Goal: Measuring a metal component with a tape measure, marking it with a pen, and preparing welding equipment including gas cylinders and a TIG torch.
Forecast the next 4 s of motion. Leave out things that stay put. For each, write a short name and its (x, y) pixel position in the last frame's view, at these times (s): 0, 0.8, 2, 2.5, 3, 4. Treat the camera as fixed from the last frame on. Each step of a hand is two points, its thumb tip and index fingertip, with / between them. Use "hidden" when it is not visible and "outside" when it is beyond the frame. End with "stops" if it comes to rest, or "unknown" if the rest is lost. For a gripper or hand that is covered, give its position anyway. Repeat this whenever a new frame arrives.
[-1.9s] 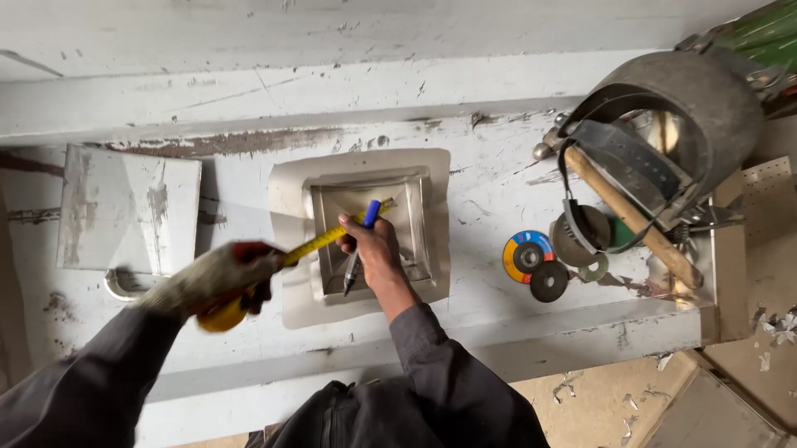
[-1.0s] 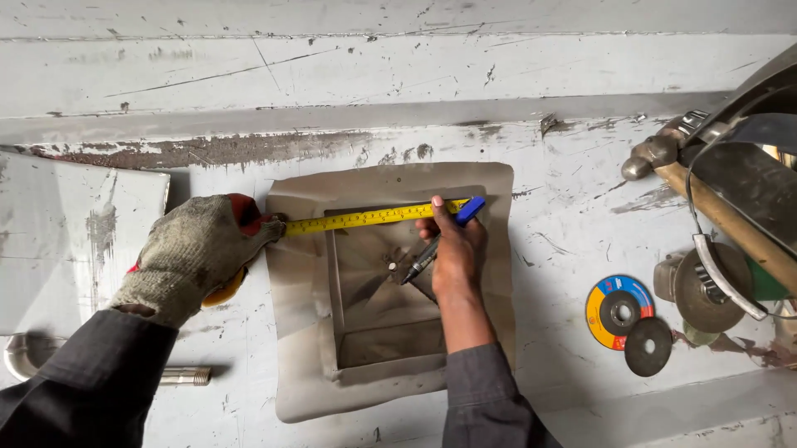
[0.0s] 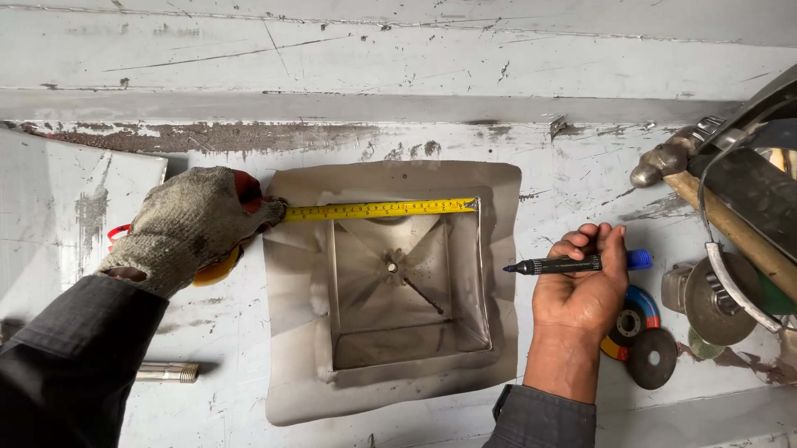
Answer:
blue-capped marker pen: (579, 264) (598, 203) (556, 196) (546, 193) (528, 188) (488, 198)
left hand: (281, 203)/(249, 223) (276, 208)/(244, 225) (280, 204)/(250, 225) (279, 213)/(269, 206) stops
right hand: (621, 230)/(606, 229) (679, 199)/(580, 181) (527, 169)/(516, 166) (514, 169)/(504, 166) (493, 173)/(487, 177) (445, 187)/(449, 187)

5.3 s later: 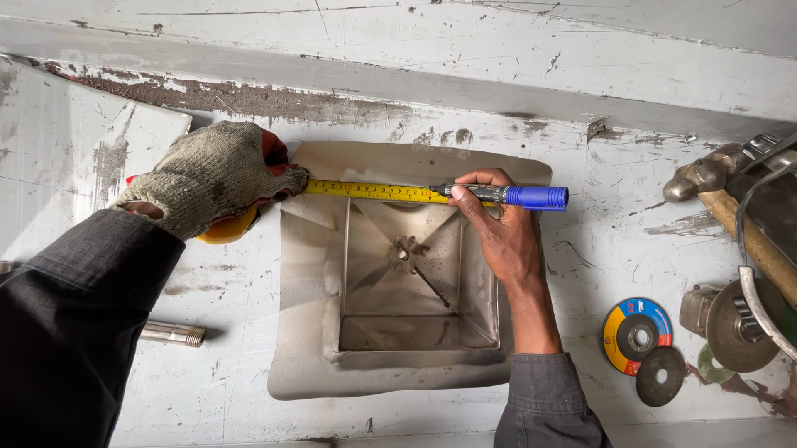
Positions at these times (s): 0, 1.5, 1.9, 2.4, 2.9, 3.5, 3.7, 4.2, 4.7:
yellow tape measure: (230, 228) (222, 229) (179, 352) outside outside (414, 442) (440, 440) (465, 445) outside
blue-capped marker pen: (501, 194) (549, 189) (594, 212) (343, 365) (354, 419) (457, 409) (485, 410) (507, 419) (506, 428)
bent steel spout pipe: (158, 331) (158, 331) (158, 331) (158, 331) (158, 331) (24, 336) (21, 329) (242, 386) (265, 425)
left hand: (292, 178)/(293, 178) (293, 182)/(292, 169) (270, 287)/(274, 305) (161, 397)/(196, 361) outside (16, 324)/outside (6, 319)/outside (191, 379)/(209, 338) (210, 427)/(236, 389)
right hand: (455, 190)/(458, 184) (508, 169)/(504, 161) (573, 171)/(568, 151) (279, 368)/(303, 318) (296, 423)/(298, 400) (390, 390)/(400, 363) (407, 391)/(415, 366) (441, 395)/(451, 379) (437, 401)/(447, 380)

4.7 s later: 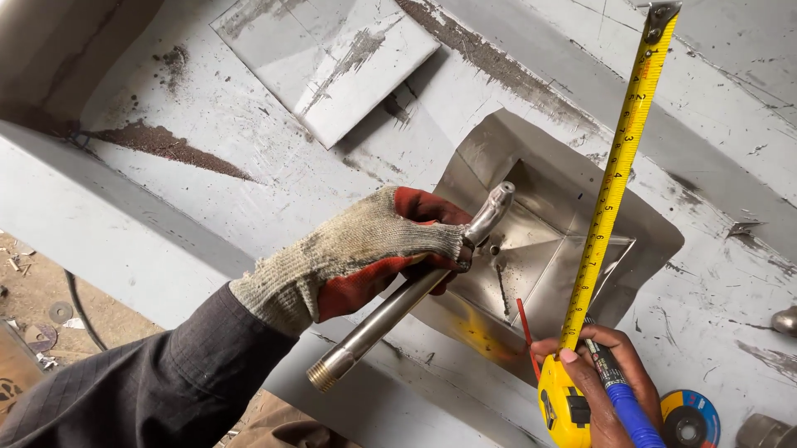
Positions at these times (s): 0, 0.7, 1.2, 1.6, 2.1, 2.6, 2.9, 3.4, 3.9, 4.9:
yellow tape measure: (564, 398) (557, 395) (577, 334) (579, 290) (602, 272) (613, 263) (615, 262) (610, 258) (615, 250) (611, 250)
blue-capped marker pen: (620, 395) (607, 383) (594, 308) (599, 286) (623, 267) (634, 256) (637, 255) (632, 250) (638, 242) (634, 243)
bent steel spout pipe: (408, 292) (411, 284) (404, 267) (414, 251) (412, 243) stops
left hand: (461, 243)/(472, 233) (464, 245)/(462, 217) (462, 238)/(477, 188) (455, 210)/(456, 210) (426, 145)/(482, 172) (425, 139)/(477, 175) (424, 137)/(470, 183) (419, 135)/(475, 182) (409, 131)/(474, 181) (411, 127)/(470, 184)
right hand: (561, 348)/(569, 340) (555, 347)/(561, 332) (562, 293)/(555, 275) (575, 271)/(562, 255) (597, 251)/(578, 236) (608, 249)/(593, 223) (616, 241)/(596, 222) (610, 231)/(589, 216) (612, 223)/(592, 206) (608, 220)/(590, 203)

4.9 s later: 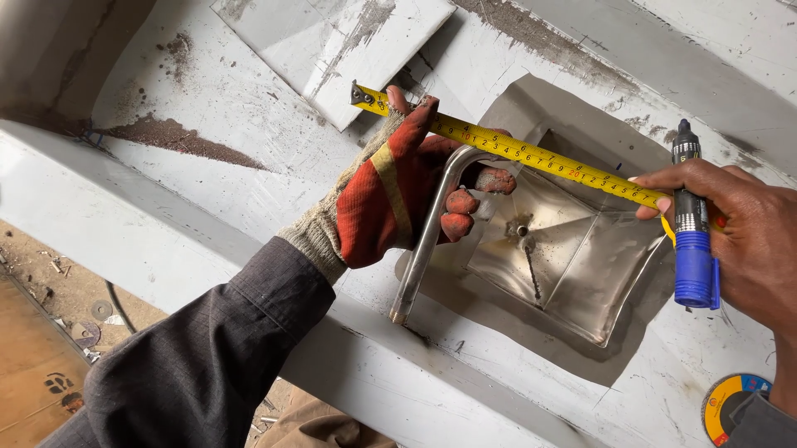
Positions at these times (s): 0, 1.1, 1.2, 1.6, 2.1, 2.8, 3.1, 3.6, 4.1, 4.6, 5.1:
yellow tape measure: (667, 227) (644, 265) (637, 250) (624, 234) (620, 228) (617, 206) (621, 212) (602, 223) (599, 218) (633, 219) (633, 233)
blue-capped marker pen: (691, 218) (622, 246) (621, 245) (712, 266) (686, 316) (599, 217) (600, 220) (587, 266) (582, 268) (589, 257) (582, 256)
bent steel spout pipe: (428, 230) (469, 206) stops
left hand: (428, 97)/(498, 159) (759, 104)/(758, 39) (769, 126)/(768, 120) (736, 180)/(745, 181) (678, 175)/(677, 183) (663, 170)/(677, 172) (659, 178)/(681, 175) (657, 150)/(676, 188) (646, 142)/(662, 179) (663, 151)/(677, 193) (665, 180)/(676, 201)
right hand: (658, 193)/(635, 175) (646, 213)/(635, 210) (638, 221)/(631, 217) (725, 274)/(733, 242) (693, 289)/(673, 257) (613, 205)/(613, 224) (613, 205)/(616, 227) (627, 264)/(613, 248) (617, 249)/(608, 237) (613, 239)/(606, 230) (603, 238)/(592, 222)

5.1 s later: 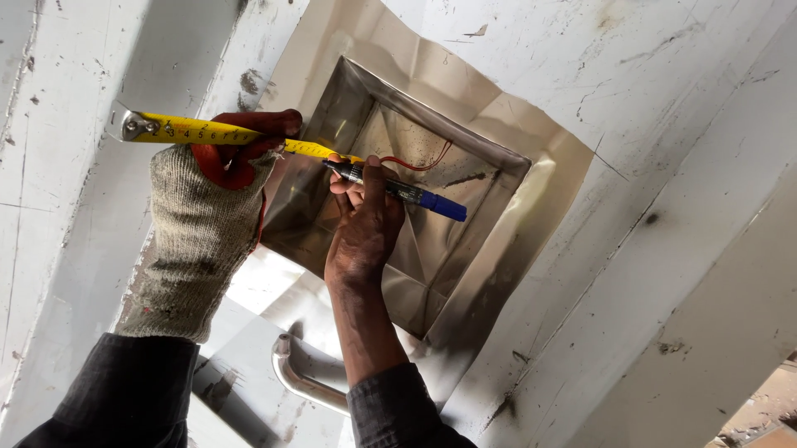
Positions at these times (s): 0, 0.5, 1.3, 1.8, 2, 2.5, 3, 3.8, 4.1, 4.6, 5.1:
yellow tape measure: (349, 162) (353, 158) (347, 158) (348, 158) (350, 158) (354, 171) (348, 218) (337, 221) (336, 220) (338, 221) hidden
blue-capped marker pen: (398, 189) (395, 188) (391, 186) (391, 184) (391, 186) (428, 181) (414, 164) (396, 168) (389, 169) (404, 169) (457, 240)
left hand: (266, 138)/(290, 123) (262, 139)/(287, 128) (248, 130)/(288, 129) (255, 134)/(291, 129) (244, 133)/(288, 127) (266, 160)/(291, 148) (227, 256)/(221, 228) (220, 244)/(236, 226) (219, 239)/(244, 227) (221, 238)/(234, 226) unknown
right hand: (373, 163)/(351, 183) (377, 162)/(351, 186) (359, 161)/(347, 162) (356, 160)/(346, 161) (356, 160)/(348, 159) (403, 153)/(374, 166) (380, 149)/(375, 154) (364, 154)/(352, 161) (360, 158)/(345, 169) (371, 155)/(362, 155) (410, 219)/(428, 169)

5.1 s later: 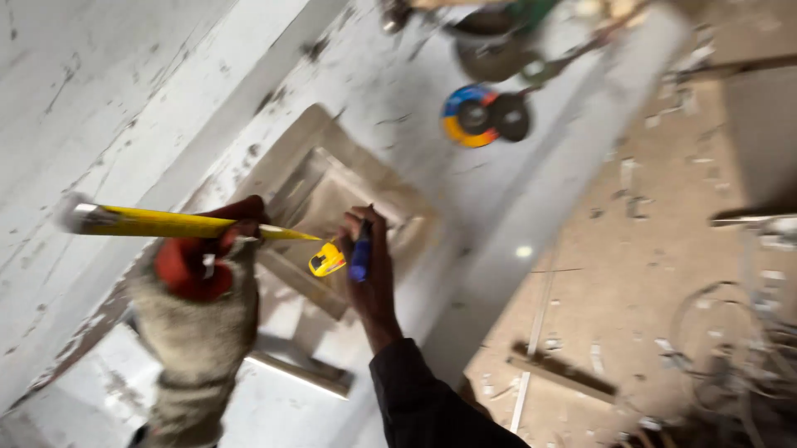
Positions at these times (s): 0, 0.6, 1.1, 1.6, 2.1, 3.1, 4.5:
yellow tape measure: (327, 259) (691, 397) hidden hidden hidden outside hidden
blue-capped marker pen: (362, 246) (708, 319) outside hidden hidden hidden hidden
right hand: (343, 235)/(353, 216) (680, 295)/(616, 256) outside/(691, 312) unknown

